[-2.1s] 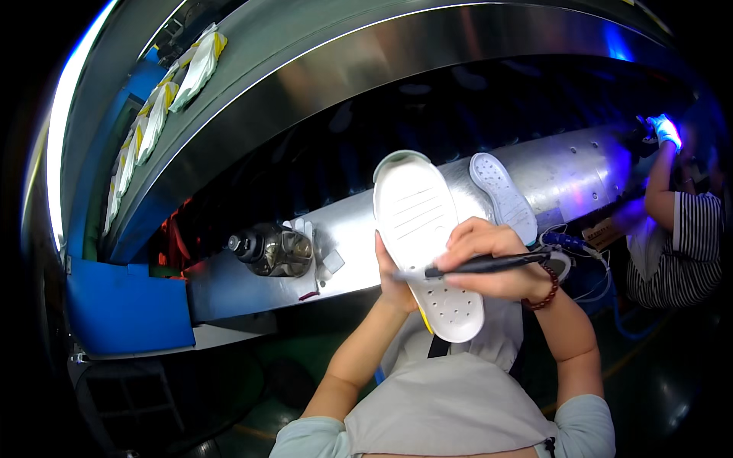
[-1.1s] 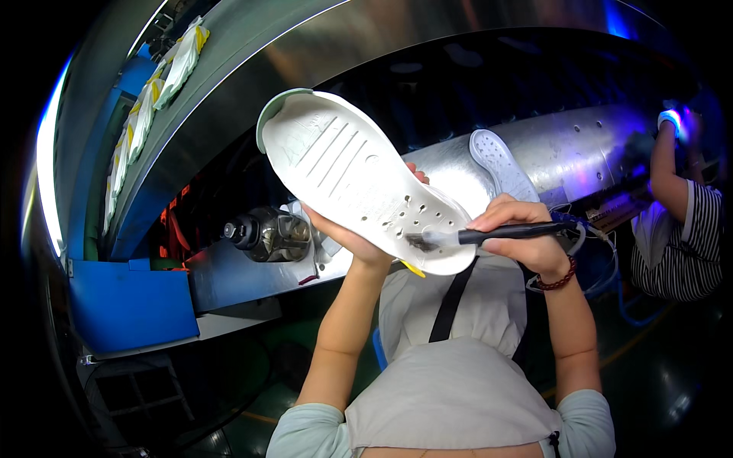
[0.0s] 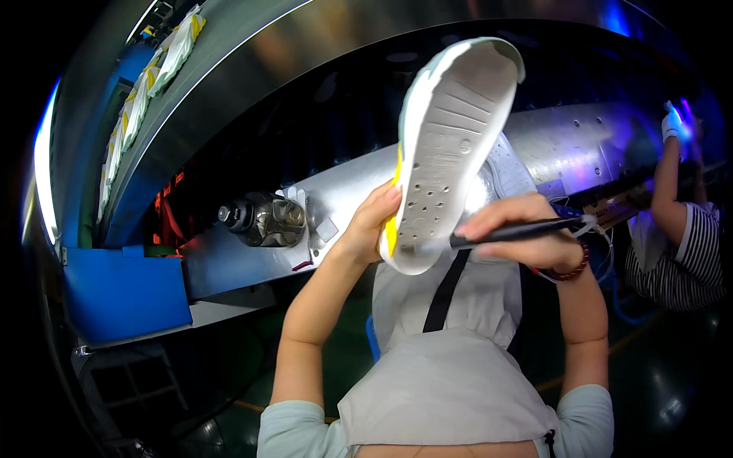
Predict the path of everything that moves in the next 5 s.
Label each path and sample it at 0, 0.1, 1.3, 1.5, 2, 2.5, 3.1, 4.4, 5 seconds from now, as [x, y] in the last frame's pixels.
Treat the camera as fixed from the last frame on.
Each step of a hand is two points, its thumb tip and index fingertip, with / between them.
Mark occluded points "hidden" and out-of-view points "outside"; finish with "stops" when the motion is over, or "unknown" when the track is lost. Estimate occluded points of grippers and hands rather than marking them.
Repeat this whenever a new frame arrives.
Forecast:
black-handled glue brush: [487, 236] [487, 239] [503, 210] [507, 256] [453, 264] [480, 255] [465, 225] [501, 254] [515, 200]
white shoe sole with yellow trim: [449, 155] [455, 157] [420, 196] [397, 201] [396, 190] [367, 181] [396, 130] [438, 203] [414, 192]
left hand: [391, 187]/[428, 168] [401, 184]/[436, 175] [349, 187]/[382, 189] [319, 173]/[363, 169] [343, 169]/[404, 149] [304, 167]/[374, 127] [326, 189]/[404, 141] [411, 179]/[421, 200] [365, 178]/[380, 199]
right hand: [483, 265]/[473, 249] [480, 267]/[467, 250] [502, 232]/[495, 217] [503, 267]/[495, 252] [444, 258]/[441, 250] [465, 262]/[457, 247] [464, 242]/[459, 222] [488, 260]/[482, 261] [503, 214]/[496, 207]

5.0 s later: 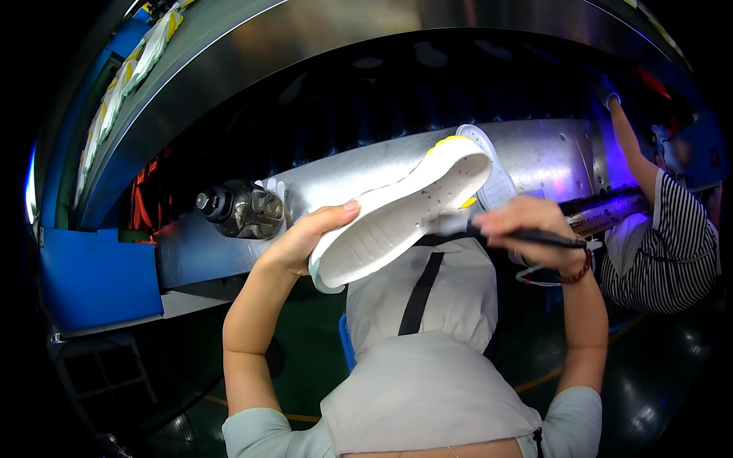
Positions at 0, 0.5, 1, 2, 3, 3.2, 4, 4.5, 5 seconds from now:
black-handled glue brush: [504, 232] [480, 192] [498, 208] [506, 196] [441, 176] [461, 245] [484, 211] [490, 215] [483, 249]
white shoe sole with yellow trim: [403, 215] [419, 196] [322, 80] [198, 4] stops
white shoe sole with yellow trim: hidden hidden outside outside [426, 198] [393, 185] [403, 177] [375, 143] [387, 125]
left hand: [354, 202]/[369, 218] [368, 195]/[408, 201] [236, 125]/[288, 89] outside [383, 180]/[431, 180] [352, 175]/[401, 164] [346, 167]/[413, 141] [310, 151]/[385, 103] [339, 160]/[416, 122]
right hand: [490, 245]/[483, 238] [475, 199]/[465, 185] [504, 216]/[493, 199] [506, 198]/[507, 187] [434, 180]/[432, 167] [444, 249]/[439, 238] [472, 223]/[465, 206] [490, 230]/[484, 213] [479, 248]/[475, 231]

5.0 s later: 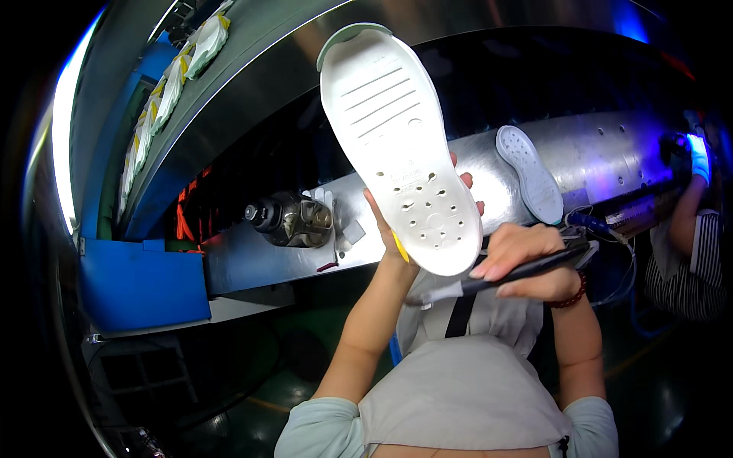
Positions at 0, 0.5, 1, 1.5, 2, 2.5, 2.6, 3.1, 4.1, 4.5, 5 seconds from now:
black-handled glue brush: [498, 278] [512, 258] [522, 251] [536, 246] [541, 266] [493, 237] [494, 284] [521, 232] [517, 251] [515, 224] [537, 251]
white shoe sole with yellow trim: [399, 151] [465, 156] [478, 204] [456, 223] [438, 221] [443, 208] [425, 199] [405, 195] [450, 130] [494, 170] [481, 212]
left hand: [353, 190]/[430, 144] [412, 176]/[458, 166] [442, 208]/[469, 206] [409, 208]/[440, 212] [368, 200]/[403, 199] [383, 177]/[442, 156] [365, 179]/[428, 153] [331, 179]/[399, 136] [394, 185]/[438, 156] [437, 179]/[471, 180] [460, 189]/[468, 212]
right hand: [495, 277]/[489, 260] [508, 274]/[498, 263] [518, 273]/[506, 263] [531, 257]/[520, 247] [533, 275]/[525, 261] [487, 239]/[485, 229] [487, 274]/[485, 268] [506, 252]/[501, 237] [516, 259]/[505, 243] [512, 248]/[505, 234] [526, 260]/[518, 252]

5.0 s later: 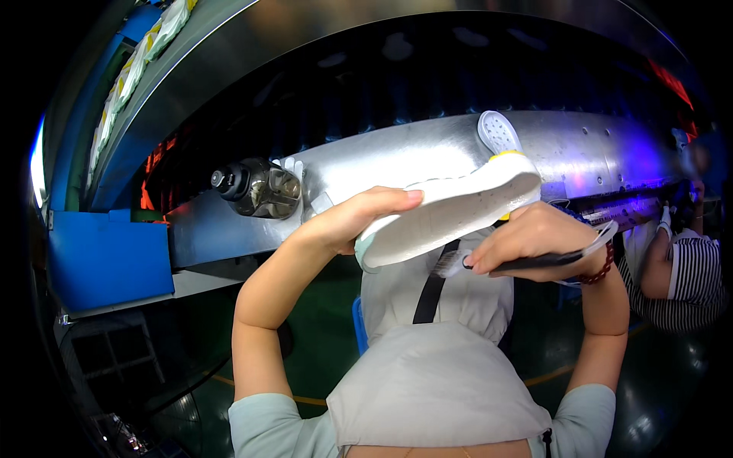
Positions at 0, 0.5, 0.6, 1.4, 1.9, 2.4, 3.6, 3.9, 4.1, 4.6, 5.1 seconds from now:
black-handled glue brush: [504, 263] [517, 239] [520, 245] [498, 185] [513, 221] [527, 188] [576, 170] [591, 179] [561, 195] [538, 144] [547, 200]
white shoe sole with yellow trim: [449, 212] [422, 204] [418, 201] [447, 178] [414, 141] outside stops
white shoe sole with yellow trim: hidden hidden hidden hidden outside outside outside [465, 187] [484, 194] [502, 195] [484, 197]
left hand: [424, 188]/[436, 210] [378, 185]/[392, 203] [368, 185]/[387, 203] [389, 174]/[432, 180] [332, 164]/[372, 149] outside [322, 62]/[341, 42] [408, 163]/[470, 160] [428, 182]/[487, 180] [460, 177]/[509, 173] [434, 174]/[500, 165]
right hand: [491, 270]/[482, 262] [507, 249]/[499, 243] [511, 249]/[504, 240] [495, 190]/[489, 177] [517, 224]/[515, 209] [526, 190]/[524, 180] [573, 173]/[571, 159] [588, 183]/[587, 169] [559, 198]/[555, 182] [524, 145]/[523, 138] [543, 209]/[539, 195]

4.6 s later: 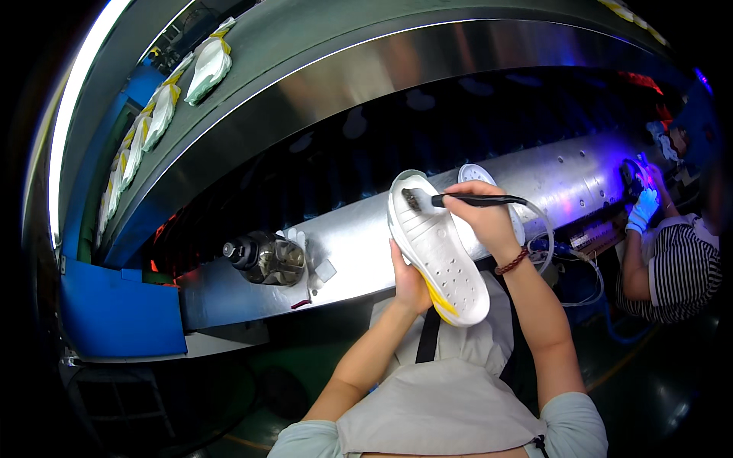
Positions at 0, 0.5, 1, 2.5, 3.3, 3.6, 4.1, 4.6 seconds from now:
black-handled glue brush: [458, 200] [463, 253] [470, 255] [481, 264] [501, 286] [505, 284] [479, 256] [478, 279]
white shoe sole with yellow trim: [435, 248] [416, 254] [423, 239] [416, 179] [438, 274] [430, 259] [402, 234] [400, 240]
left hand: [393, 239]/[439, 228] [368, 241]/[426, 225] [365, 226]/[423, 204] [375, 222]/[418, 189] [419, 247]/[437, 261] [383, 235]/[409, 241] [359, 210]/[410, 194] [349, 216]/[407, 194]
right hand: [445, 204]/[444, 197] [460, 261]/[456, 249] [460, 266]/[451, 250] [473, 286]/[463, 271] [492, 300]/[479, 292] [501, 293]/[491, 283] [475, 264]/[468, 250] [464, 287]/[459, 274]

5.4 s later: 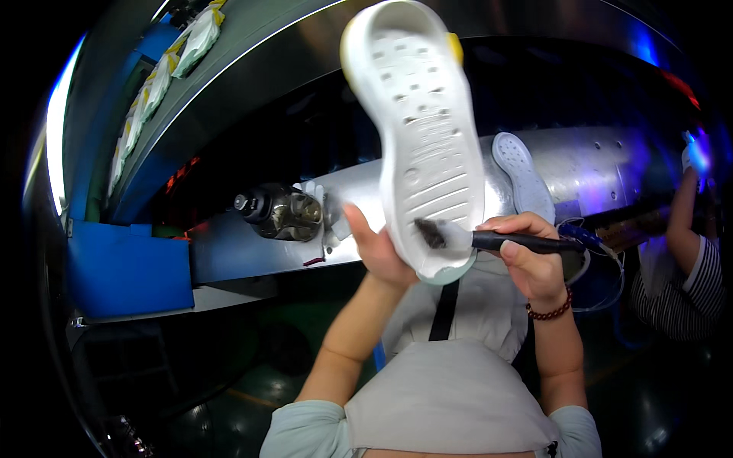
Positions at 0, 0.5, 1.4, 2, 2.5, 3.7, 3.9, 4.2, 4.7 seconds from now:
black-handled glue brush: [495, 240] [494, 274] [524, 281] [540, 238] [527, 195] [510, 226] [505, 228] [514, 230] [520, 224]
white shoe sole with yellow trim: [421, 143] [444, 149] [469, 228] [447, 212] [461, 197] outside stops
left hand: [335, 198]/[421, 157] [376, 183]/[427, 163] [427, 205]/[442, 218] [371, 206]/[403, 213] [406, 204]/[446, 206] outside outside outside outside
right hand: [497, 258]/[491, 238] [489, 280]/[476, 263] [511, 286]/[499, 279] [533, 249]/[526, 239] [522, 200]/[517, 187] [517, 228]/[512, 220] [511, 228]/[505, 220] [515, 229]/[510, 220] [524, 223]/[518, 218]

